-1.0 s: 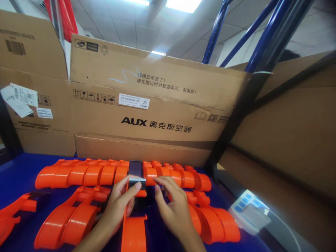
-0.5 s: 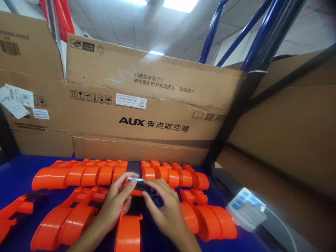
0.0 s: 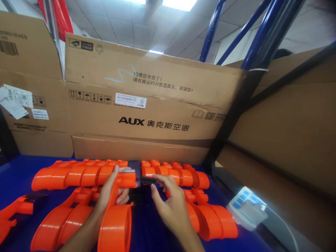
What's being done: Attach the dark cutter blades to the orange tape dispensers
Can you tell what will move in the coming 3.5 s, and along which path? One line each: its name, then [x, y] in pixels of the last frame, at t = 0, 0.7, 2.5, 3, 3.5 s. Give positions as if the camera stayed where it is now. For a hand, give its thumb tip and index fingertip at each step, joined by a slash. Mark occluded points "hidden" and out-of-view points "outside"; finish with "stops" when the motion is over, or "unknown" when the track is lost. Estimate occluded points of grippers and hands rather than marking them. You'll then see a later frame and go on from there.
orange tape dispenser: [116, 220] [113, 221] [104, 217] [103, 213] [108, 216]
black plastic cutter holder: [149, 181] [136, 192] hidden hidden hidden
metal cutter blade: [127, 170] [125, 169] [158, 172] [133, 199] [132, 203]
left hand: [118, 164]/[132, 176] [117, 163]/[128, 182] [116, 166]/[118, 179] [115, 168]/[117, 167] [120, 169]/[121, 175]
right hand: [155, 184]/[152, 177] [144, 194]/[142, 197] [165, 176]/[164, 176] [141, 197]/[135, 197] [143, 194]/[138, 193]

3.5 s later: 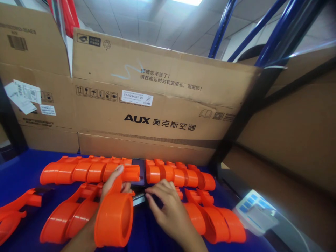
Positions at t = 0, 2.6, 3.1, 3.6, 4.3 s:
orange tape dispenser: [114, 214] [85, 218] stops
orange tape dispenser: [10, 218] hidden hidden [86, 217] [150, 207]
right hand: [148, 193]/[144, 191] [165, 193]/[154, 194] [167, 194]/[156, 196] [155, 191]/[150, 181] [162, 178]/[154, 174]

